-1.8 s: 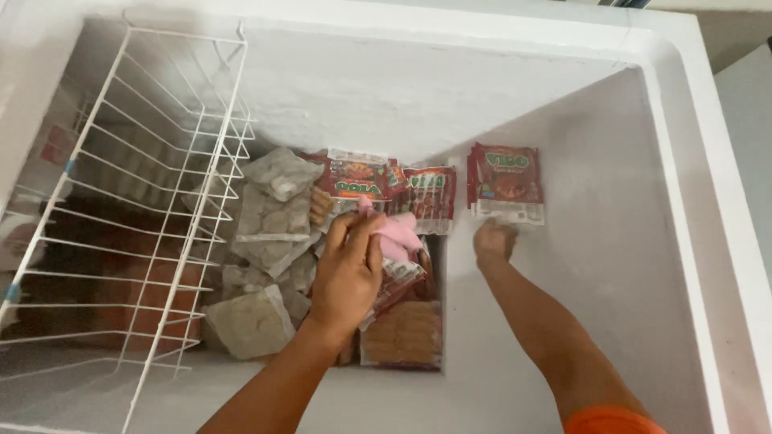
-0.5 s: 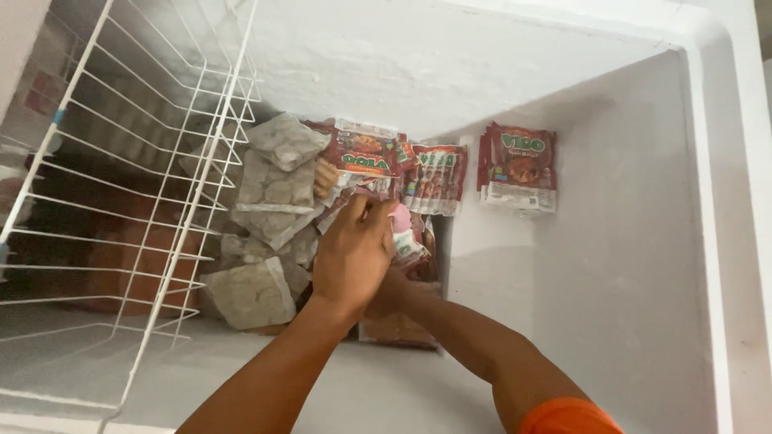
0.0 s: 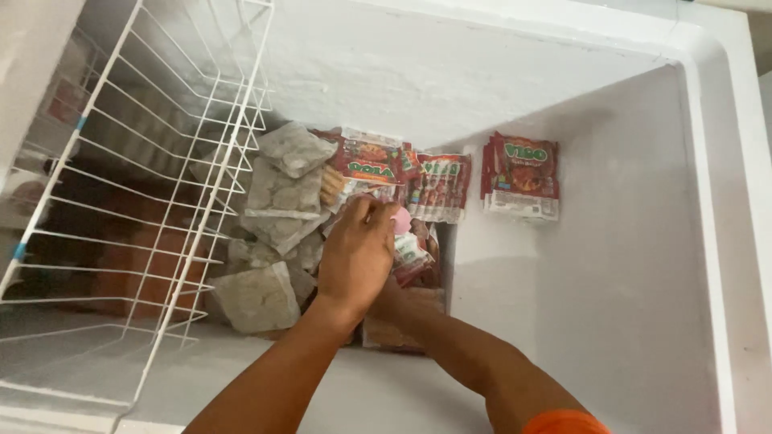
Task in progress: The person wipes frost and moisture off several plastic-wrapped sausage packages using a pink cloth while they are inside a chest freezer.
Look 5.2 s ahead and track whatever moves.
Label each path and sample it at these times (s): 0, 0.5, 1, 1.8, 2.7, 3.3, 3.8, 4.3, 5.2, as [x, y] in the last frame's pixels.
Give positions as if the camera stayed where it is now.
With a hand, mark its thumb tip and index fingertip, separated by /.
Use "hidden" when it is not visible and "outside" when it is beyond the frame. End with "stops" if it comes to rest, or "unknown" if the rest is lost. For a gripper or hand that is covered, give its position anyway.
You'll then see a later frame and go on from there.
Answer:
pink cloth: [399, 221] [395, 229] [345, 209] hidden [513, 199] [491, 168] [489, 193] [492, 222] [489, 203]
frosty red Vigo sausage package: [410, 257] [418, 245] [432, 219] [377, 208] [417, 223] [444, 246] [464, 265] [440, 234] [451, 300]
left hand: [390, 224]/[393, 200] [381, 225]/[377, 203] [384, 229]/[372, 218] [373, 199]/[385, 187] [410, 217]/[423, 184] [422, 230]/[438, 214] [439, 268]/[443, 236] [409, 236]/[419, 212] [405, 203]/[399, 222]
right hand: [346, 252]/[345, 239] [360, 261]/[354, 244] [445, 170]/[446, 193] [397, 265]/[428, 250] [533, 193]/[507, 178] [469, 216]/[472, 173] [487, 212]/[502, 192] [506, 200]/[479, 213] [495, 202]/[474, 197]

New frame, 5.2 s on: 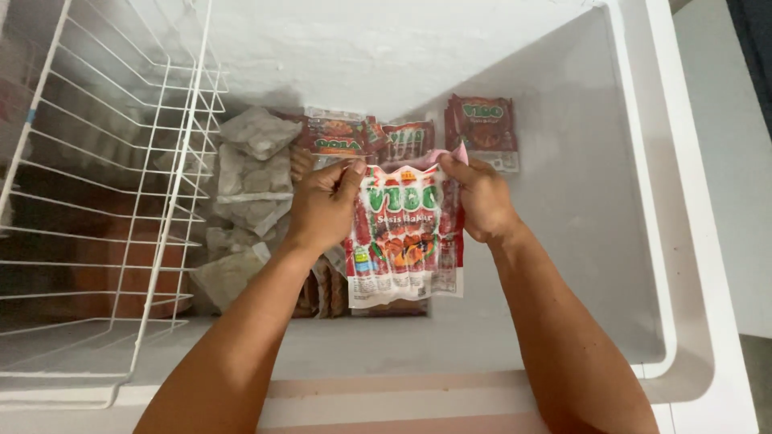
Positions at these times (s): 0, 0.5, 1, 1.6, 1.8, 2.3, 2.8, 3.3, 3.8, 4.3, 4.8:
pink cloth: [442, 158] [469, 134] [391, 132] [388, 157] [440, 163] [406, 158] [410, 149] [429, 167] [441, 154] [414, 184] [401, 182]
frosty red Vigo sausage package: [404, 231] [382, 214] [415, 217] [373, 215] [383, 198] [377, 195] [374, 192] [396, 165] [399, 152] [398, 153] [405, 162]
left hand: [363, 164]/[361, 186] [358, 165]/[349, 195] [344, 162]/[342, 197] [338, 153]/[335, 183] [343, 153]/[342, 178] [343, 155]/[349, 175] [323, 150]/[329, 189] [332, 152]/[364, 146] [383, 182]/[387, 183] [370, 167]/[373, 179] [392, 212]/[385, 194]
right hand: [446, 155]/[428, 155] [452, 158]/[438, 151] [372, 199]/[369, 169] [374, 203]/[371, 174] [412, 173]/[421, 159] [391, 187]/[391, 163] [391, 182]/[404, 145] [441, 137]/[432, 157] [482, 140]/[529, 114] [401, 190]/[414, 145] [398, 182]/[396, 175]

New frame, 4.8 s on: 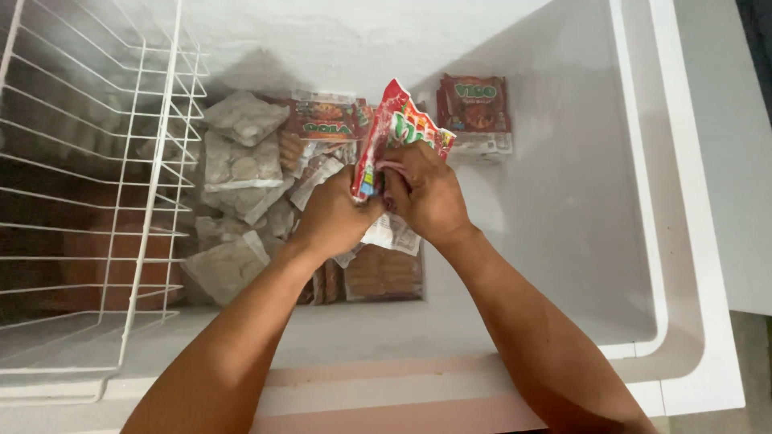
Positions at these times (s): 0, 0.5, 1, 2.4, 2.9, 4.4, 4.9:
pink cloth: [390, 171] [409, 156] [412, 165] [378, 164] [366, 137] [374, 163] [355, 147]
frosty red Vigo sausage package: [393, 151] [390, 162] [394, 162] [382, 164] [367, 168] stops
left hand: [382, 202]/[374, 183] [387, 207]/[374, 191] [389, 213]/[373, 190] [376, 178]/[368, 152] [356, 150]/[356, 143] [367, 176]/[362, 171] [355, 151]/[344, 145]
right hand: [387, 171]/[385, 164] [406, 154]/[403, 147] [410, 143]/[412, 134] [415, 138]/[401, 168] [391, 150]/[394, 188] [376, 194]/[372, 182] [381, 186]/[376, 183]

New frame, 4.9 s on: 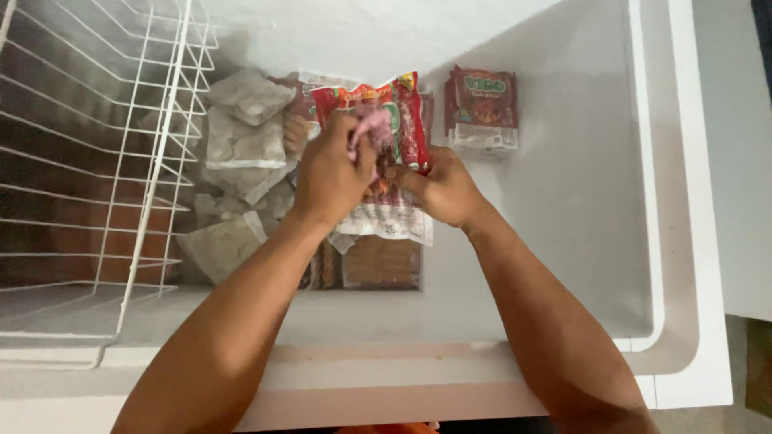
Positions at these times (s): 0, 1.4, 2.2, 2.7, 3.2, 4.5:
pink cloth: [370, 130] [364, 259] stops
frosty red Vigo sausage package: [378, 159] [407, 123] [355, 128] [352, 131] [396, 95] [482, 92]
left hand: [369, 136]/[358, 128] [412, 170]/[365, 111] [395, 149]/[388, 137] [330, 136]/[353, 116] [378, 140]/[376, 120] [377, 219]/[377, 204]
right hand: [393, 173]/[387, 170] [428, 129]/[420, 129] [374, 186]/[372, 166] [439, 133]/[465, 90] [408, 149]/[411, 136] [502, 118]/[490, 119]

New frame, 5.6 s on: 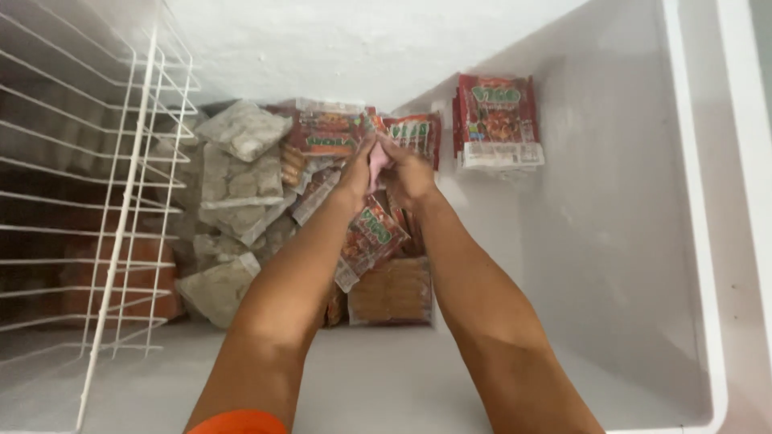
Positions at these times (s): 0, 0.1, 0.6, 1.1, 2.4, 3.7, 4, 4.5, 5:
pink cloth: [378, 162] [371, 157] [403, 212] [405, 211] hidden [391, 132] [338, 174] [321, 153] [348, 188]
red Vigo Sosis Bakar sausage package: [328, 129] [328, 129] [328, 129] [326, 120] [361, 182] [368, 173] [371, 170] [359, 167] [363, 129]
left hand: [364, 134]/[386, 153] [369, 154]/[381, 157] [347, 178]/[326, 162] [318, 139]/[313, 119] [329, 178]/[334, 184] [365, 175]/[370, 171] [352, 189]/[360, 176] [328, 157]/[353, 172] [309, 138]/[342, 133]
right hand: [387, 140]/[368, 137] [375, 142]/[398, 121] [409, 199]/[402, 207] [399, 211]/[395, 208] [386, 174]/[405, 180] [405, 130]/[396, 111] [358, 166]/[344, 148] [357, 169]/[340, 153] [425, 109]/[412, 108]

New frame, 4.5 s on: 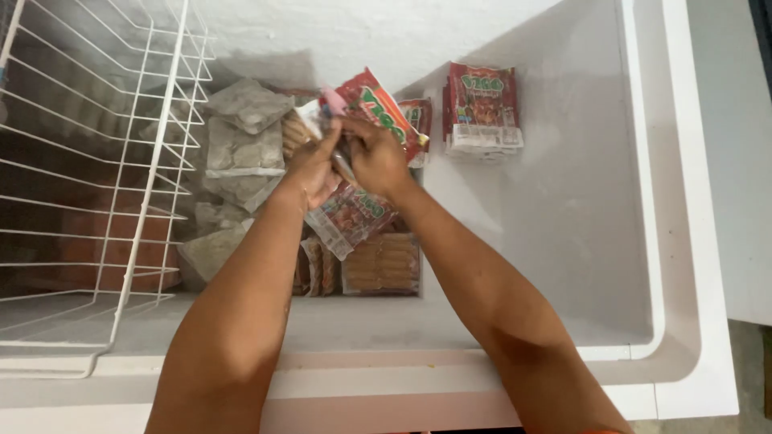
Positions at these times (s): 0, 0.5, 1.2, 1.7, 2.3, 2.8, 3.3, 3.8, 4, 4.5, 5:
pink cloth: [334, 104] [359, 131] [386, 144] [368, 117] [388, 99] [299, 87] hidden hidden hidden hidden [491, 46]
red Vigo Sosis Bakar sausage package: [362, 127] [367, 96] [389, 108] [372, 96] [369, 101] [372, 123] [395, 112] [393, 109] [396, 107] [398, 105] [366, 78]
left hand: [333, 120]/[353, 140] [318, 102]/[345, 103] [401, 152]/[377, 108] [377, 121]/[361, 99] [368, 102]/[368, 96] [288, 69]/[310, 88] [342, 64]/[347, 97] [365, 71]/[373, 75] [362, 65]/[354, 101] [372, 74]/[375, 94] [320, 40]/[333, 60]
right hand: [357, 136]/[343, 122] [419, 84]/[406, 88] [408, 105]/[401, 102] [401, 93]/[393, 98] [403, 97]/[393, 102] [411, 97]/[401, 98] [462, 75]/[428, 85] [469, 72]/[430, 87] [484, 47]/[442, 45] [482, 35]/[432, 44] [495, 46]/[463, 57]

